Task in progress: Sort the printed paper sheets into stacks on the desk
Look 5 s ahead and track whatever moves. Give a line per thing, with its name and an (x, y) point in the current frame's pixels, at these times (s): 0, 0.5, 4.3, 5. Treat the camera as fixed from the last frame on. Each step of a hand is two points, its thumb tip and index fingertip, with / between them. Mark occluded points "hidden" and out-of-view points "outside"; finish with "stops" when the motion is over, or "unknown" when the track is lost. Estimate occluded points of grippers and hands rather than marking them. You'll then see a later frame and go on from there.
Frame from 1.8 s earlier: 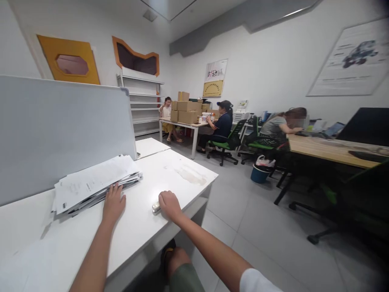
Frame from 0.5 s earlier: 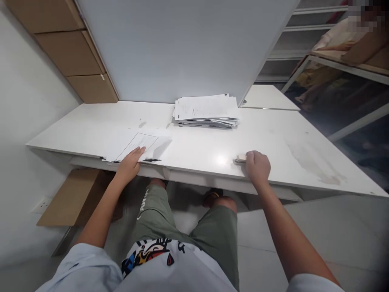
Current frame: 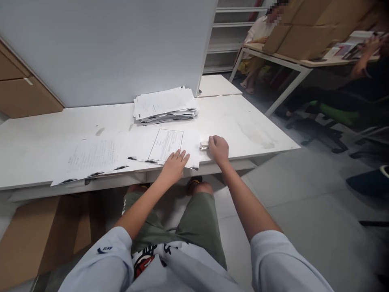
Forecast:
paper sheet with printed rectangular border: (165, 147) (173, 151) (161, 150) (163, 100)
left hand: (179, 166)/(188, 155) (194, 169)/(197, 156) (156, 160)/(160, 153) (163, 113)/(168, 108)

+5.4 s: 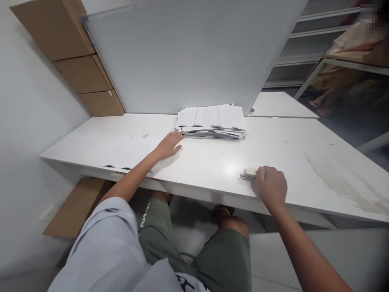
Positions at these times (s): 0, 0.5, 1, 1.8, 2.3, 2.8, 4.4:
small cream stapler: (250, 174) (251, 175) (251, 175) (253, 174) (253, 168) (256, 167) hidden
paper sheet with printed text: (129, 152) (134, 159) (137, 161) (202, 169) (207, 164) (213, 166) (213, 166)
left hand: (180, 146)/(184, 137) (149, 174)/(147, 162) (157, 169)/(159, 169) (237, 191)/(243, 185) (234, 184)/(242, 176) (246, 190)/(255, 182) (249, 195)/(254, 176)
right hand: (260, 170)/(258, 177) (262, 171)/(257, 175) (263, 171)/(258, 177) (264, 168)/(261, 176) (266, 163)/(263, 171) (269, 163)/(264, 170) unknown

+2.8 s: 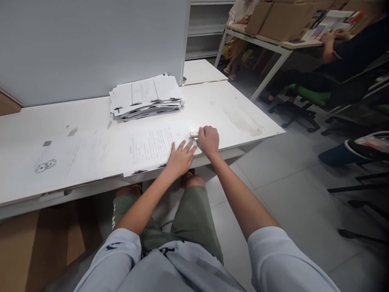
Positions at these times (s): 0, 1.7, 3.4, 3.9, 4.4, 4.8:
paper sheet with printed text: (158, 146) (160, 146) (158, 162) outside (139, 93) (135, 98)
left hand: (192, 156)/(197, 147) (196, 159)/(195, 143) (169, 177)/(174, 158) (92, 102)/(86, 85) (153, 109)/(146, 97) (115, 139)/(110, 127)

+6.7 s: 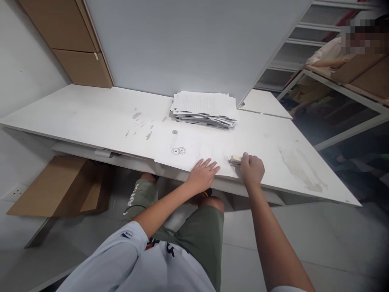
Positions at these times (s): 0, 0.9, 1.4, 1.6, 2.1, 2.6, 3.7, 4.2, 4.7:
small cream stapler: (236, 161) (235, 156) (234, 155) (230, 152) (227, 155) (227, 154) (228, 154) (234, 157) (234, 157)
paper sheet with drawing and QR code: (194, 154) (198, 151) (198, 151) (196, 151) (195, 150) (194, 154) (193, 152) (189, 145) (189, 144)
left hand: (213, 175)/(219, 168) (216, 177)/(225, 165) (215, 181)/(225, 166) (215, 182)/(225, 166) (216, 183)/(225, 166) (212, 179)/(220, 162) (194, 172)/(203, 157) (193, 171)/(196, 152) (193, 172)/(196, 152)
right hand: (246, 155)/(241, 163) (244, 151)/(237, 157) (242, 147)/(235, 147) (235, 139)/(233, 138) (230, 143)/(228, 145) (229, 145)/(228, 145) (229, 145)/(228, 145) (216, 122)/(217, 111) (216, 118)/(211, 119)

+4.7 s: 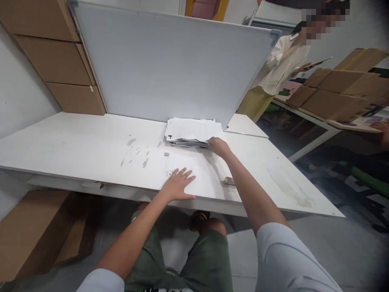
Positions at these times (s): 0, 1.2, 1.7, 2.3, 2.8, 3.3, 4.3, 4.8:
small cream stapler: (230, 182) (230, 182) (230, 182) (230, 182) (238, 180) (235, 178) (229, 182) (229, 184)
paper sheet with printed text: (194, 130) (173, 169) (191, 173) (181, 178) (194, 179) (190, 181) (193, 181) (195, 182)
paper sheet with drawing and QR code: (191, 173) hidden (195, 125) (197, 130) stops
right hand: (210, 143)/(205, 143) (193, 194)/(187, 183) (196, 197)/(190, 182) (211, 200)/(209, 184) (240, 184)/(235, 173) (241, 184)/(235, 172) (231, 182)/(227, 175) (232, 179)/(228, 180)

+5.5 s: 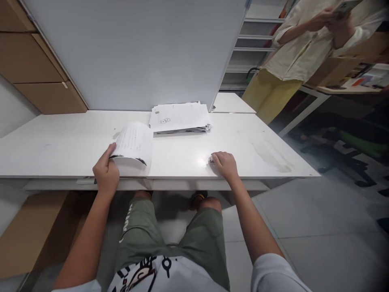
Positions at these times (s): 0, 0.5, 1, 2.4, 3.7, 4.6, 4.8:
small cream stapler: (212, 161) (211, 158) (211, 156) (212, 153) (213, 159) stops
paper sheet with printed text: (132, 146) (151, 105) (179, 113) (179, 110) hidden hidden hidden
left hand: (111, 159)/(116, 144) (133, 97)/(120, 76) (164, 121)/(165, 109) (178, 123)/(184, 118) (129, 171)/(132, 163) (128, 177)/(130, 165) (127, 176)/(132, 166)

